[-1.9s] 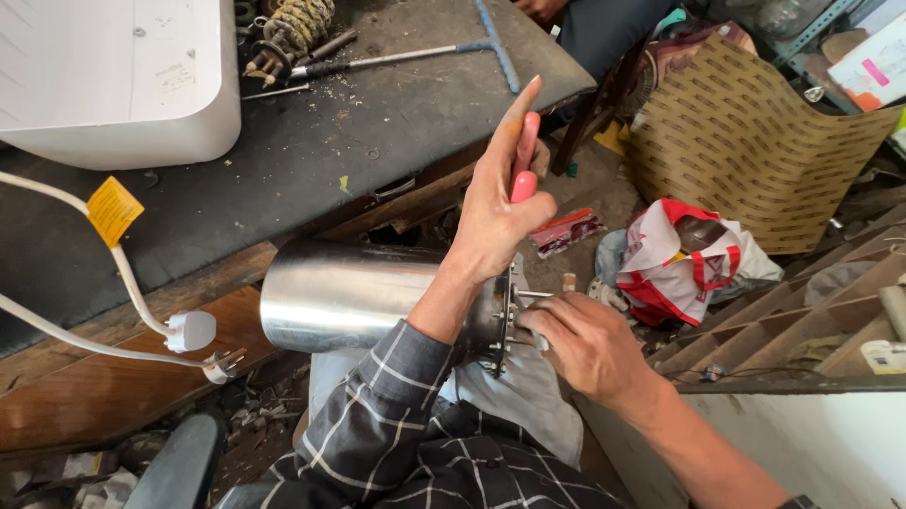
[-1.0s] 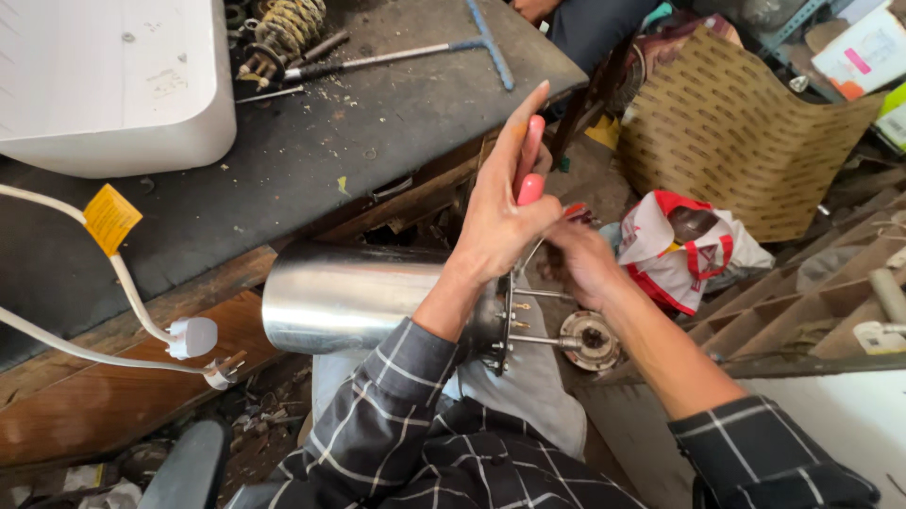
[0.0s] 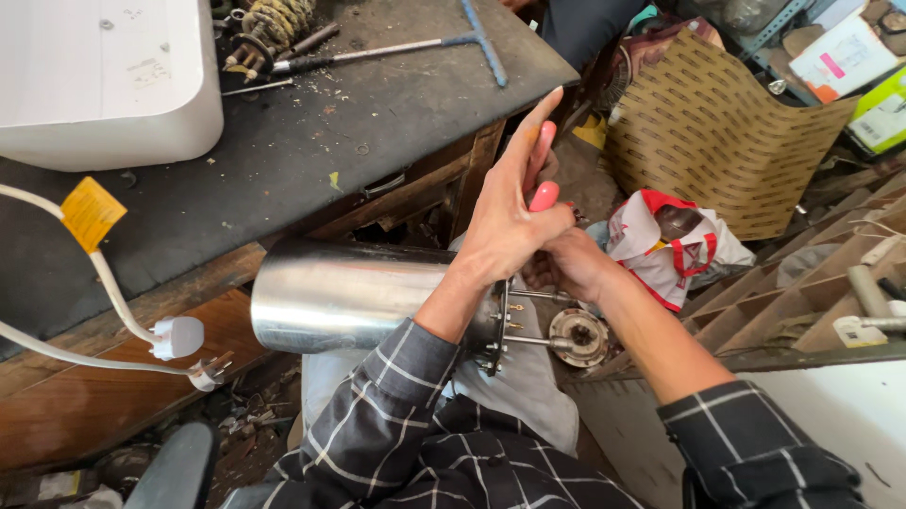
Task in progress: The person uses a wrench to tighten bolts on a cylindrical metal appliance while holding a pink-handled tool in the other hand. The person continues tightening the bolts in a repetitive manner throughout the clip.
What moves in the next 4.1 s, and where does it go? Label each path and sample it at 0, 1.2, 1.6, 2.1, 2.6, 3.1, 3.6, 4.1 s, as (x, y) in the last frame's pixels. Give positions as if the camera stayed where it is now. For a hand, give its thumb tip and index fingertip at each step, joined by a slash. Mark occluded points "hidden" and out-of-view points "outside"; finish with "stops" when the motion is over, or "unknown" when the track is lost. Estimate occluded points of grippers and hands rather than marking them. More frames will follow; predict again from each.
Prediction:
small silver wrench: (538, 254) (549, 255) (566, 318) (532, 297) (528, 280) (547, 240) (540, 301) (531, 283)
right hand: (526, 232)/(520, 249) (538, 218)/(526, 230) (554, 332)/(552, 319) (520, 307)/(528, 288) (526, 291)/(525, 274) (536, 219)/(530, 226) (536, 311)/(539, 296) (528, 292)/(533, 277)

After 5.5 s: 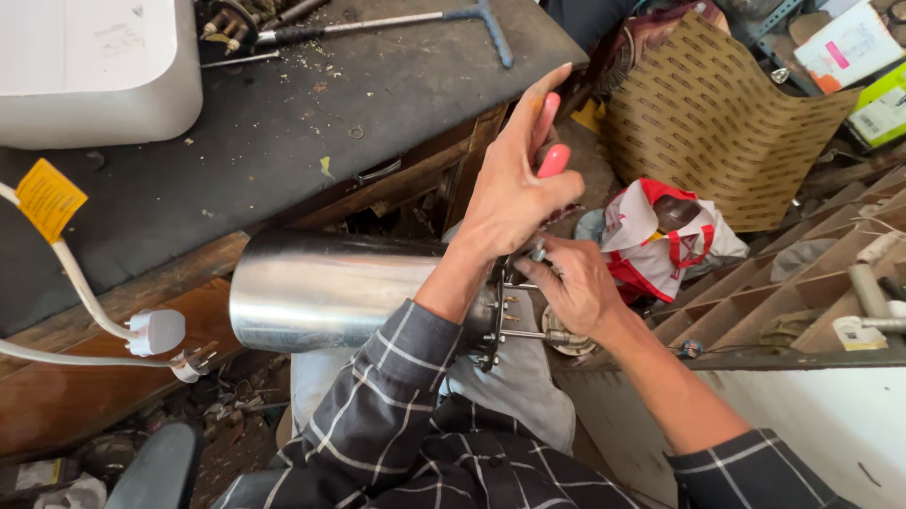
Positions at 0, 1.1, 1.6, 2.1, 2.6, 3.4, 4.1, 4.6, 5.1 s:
pink-handled pliers: (545, 173) (487, 167) (505, 165) (517, 171) (531, 171) (540, 178) (537, 171) (544, 174) (545, 170)
small silver wrench: (529, 256) (535, 289) (534, 292) (547, 281) (531, 319) (583, 235) (532, 315) (576, 234) (531, 314)
left hand: (567, 183)/(565, 74) (512, 187)/(482, 46) (529, 190)/(512, 54) (542, 183)/(539, 64) (556, 184)/(557, 65) (564, 184)/(565, 69) (560, 181)/(562, 76) (570, 187)/(575, 76) (572, 183)/(575, 75)
right hand: (519, 262)/(524, 249) (531, 300)/(530, 283) (528, 303)/(530, 283) (542, 293)/(542, 274) (537, 329)/(526, 309) (572, 247)/(570, 236) (541, 330)/(530, 312) (563, 243)/(561, 240) (543, 330)/(527, 307)

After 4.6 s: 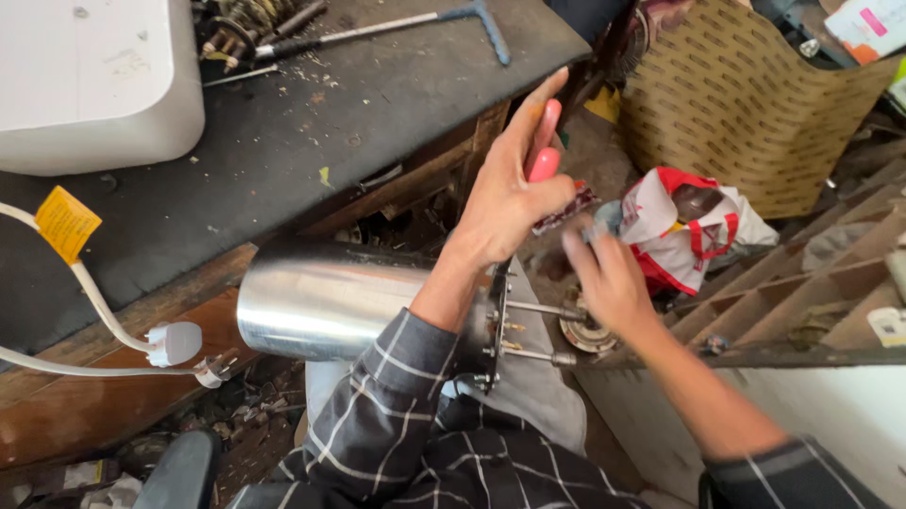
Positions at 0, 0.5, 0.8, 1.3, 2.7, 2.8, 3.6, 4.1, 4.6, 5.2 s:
pink-handled pliers: (537, 177) (537, 173) (536, 177) (537, 176) (538, 170) (537, 170) (534, 167) (548, 171) (529, 174) (472, 167)
small silver wrench: (578, 235) (533, 318) (548, 235) (552, 318) (562, 274) (542, 306) (517, 326) (531, 297) (542, 243) (567, 229)
left hand: (563, 189)/(563, 77) (565, 185)/(564, 75) (562, 188)/(560, 84) (566, 189)/(559, 79) (560, 181)/(553, 83) (562, 180)/(556, 80) (557, 176)/(553, 79) (572, 183)/(569, 82) (559, 178)/(546, 80) (495, 167)/(477, 48)
right hand: (565, 244)/(563, 241) (546, 334)/(527, 311) (538, 253)/(535, 256) (548, 319)/(546, 307) (554, 280)/(553, 276) (539, 313)/(540, 303) (514, 376)/(515, 322) (516, 320)/(530, 297) (545, 238)/(544, 241) (567, 229)/(554, 233)

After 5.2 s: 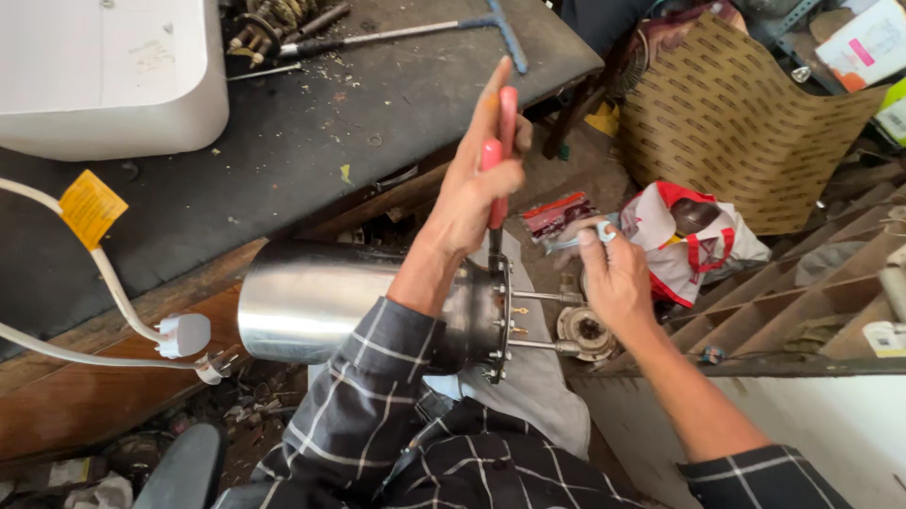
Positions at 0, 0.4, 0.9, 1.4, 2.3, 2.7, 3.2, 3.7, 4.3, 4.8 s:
stainless steel cylindrical tank: (372, 307) (369, 306) (372, 300) (377, 302) (394, 300) (394, 300) (396, 300) (398, 303) (388, 300) (388, 300)
pink-handled pliers: (495, 173) (485, 170) (468, 171) (523, 206) (529, 192) (531, 187) (530, 186) (547, 203) (534, 190) (532, 189)
small silver wrench: (582, 238) (554, 265) (563, 274) (563, 290) (568, 313) (533, 326) (534, 326) (537, 257) (546, 318) (534, 299)
left hand: (520, 174)/(507, 57) (506, 190)/(486, 51) (499, 192)/(462, 38) (542, 225)/(523, 76) (554, 209)/(543, 64) (559, 197)/(544, 63) (554, 198)/(536, 63) (558, 219)/(552, 89) (552, 204)/(544, 76) (549, 208)/(540, 84)
right hand: (582, 238)/(568, 241) (542, 272)/(555, 277) (545, 281)/(556, 269) (543, 294)/(556, 284) (552, 318)/(564, 300) (550, 357)/(532, 333) (542, 361)/(536, 333) (542, 231)/(536, 232) (546, 335)/(543, 314) (540, 324)/(536, 307)

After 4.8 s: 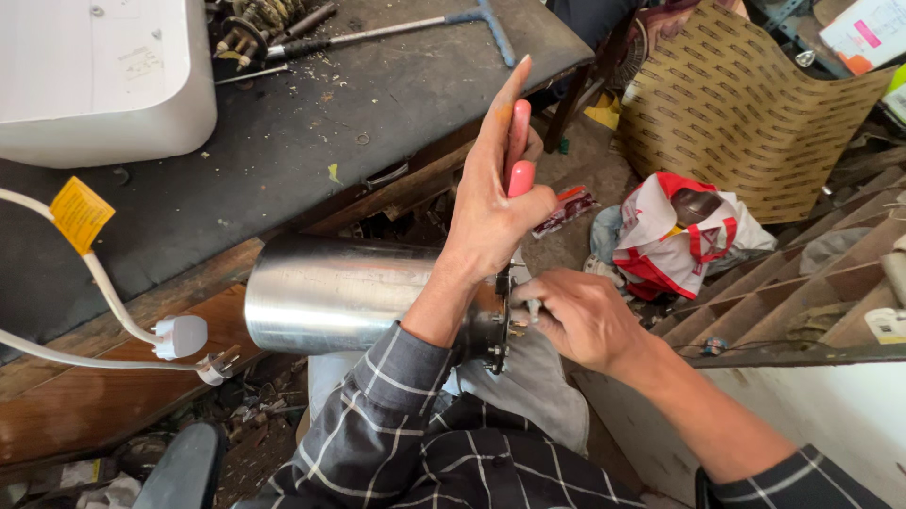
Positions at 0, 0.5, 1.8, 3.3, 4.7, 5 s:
small silver wrench: (527, 294) (562, 226) (531, 331) (536, 269) (556, 310) (567, 299)
left hand: (536, 202)/(523, 78) (540, 197)/(528, 71) (547, 196)/(531, 71) (543, 202)/(530, 86) (529, 213)/(500, 63) (550, 210)/(532, 75)
right hand: (534, 320)/(529, 302) (569, 227)/(568, 227) (547, 353)/(529, 334) (530, 281)/(528, 278) (560, 316)/(555, 310) (564, 309)/(560, 299)

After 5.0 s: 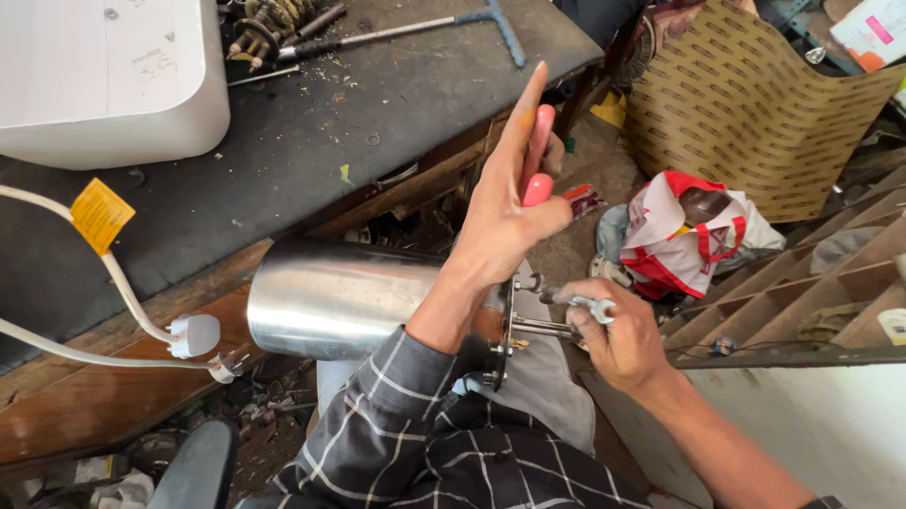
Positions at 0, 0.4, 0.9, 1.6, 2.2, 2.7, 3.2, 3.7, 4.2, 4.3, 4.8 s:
pink-handled pliers: (535, 194) (536, 190) (536, 191) (525, 221) (532, 191) (551, 191) (548, 191) (544, 191) (546, 188) (550, 190) (545, 197)
small silver wrench: (573, 300) (564, 329) (536, 335) (583, 326) (562, 350) (560, 354) (558, 340) (551, 326) (547, 328) (547, 328) (554, 300)
left hand: (556, 210)/(539, 75) (561, 206)/(553, 84) (563, 203)/(560, 88) (552, 242)/(537, 89) (554, 203)/(535, 59) (588, 166)/(568, 86) (578, 163)/(573, 94) (576, 164)/(569, 94) (575, 163)/(574, 102) (577, 169)/(578, 107) (577, 172)/(576, 107)
right hand: (570, 309)/(566, 299) (555, 345)/(556, 325) (532, 366)/(532, 340) (573, 350)/(569, 328) (579, 373)/(559, 349) (573, 377)/(557, 354) (565, 360)/(550, 334) (545, 340)/(545, 323) (556, 342)/(541, 318) (547, 340)/(541, 312) (547, 310)/(547, 297)

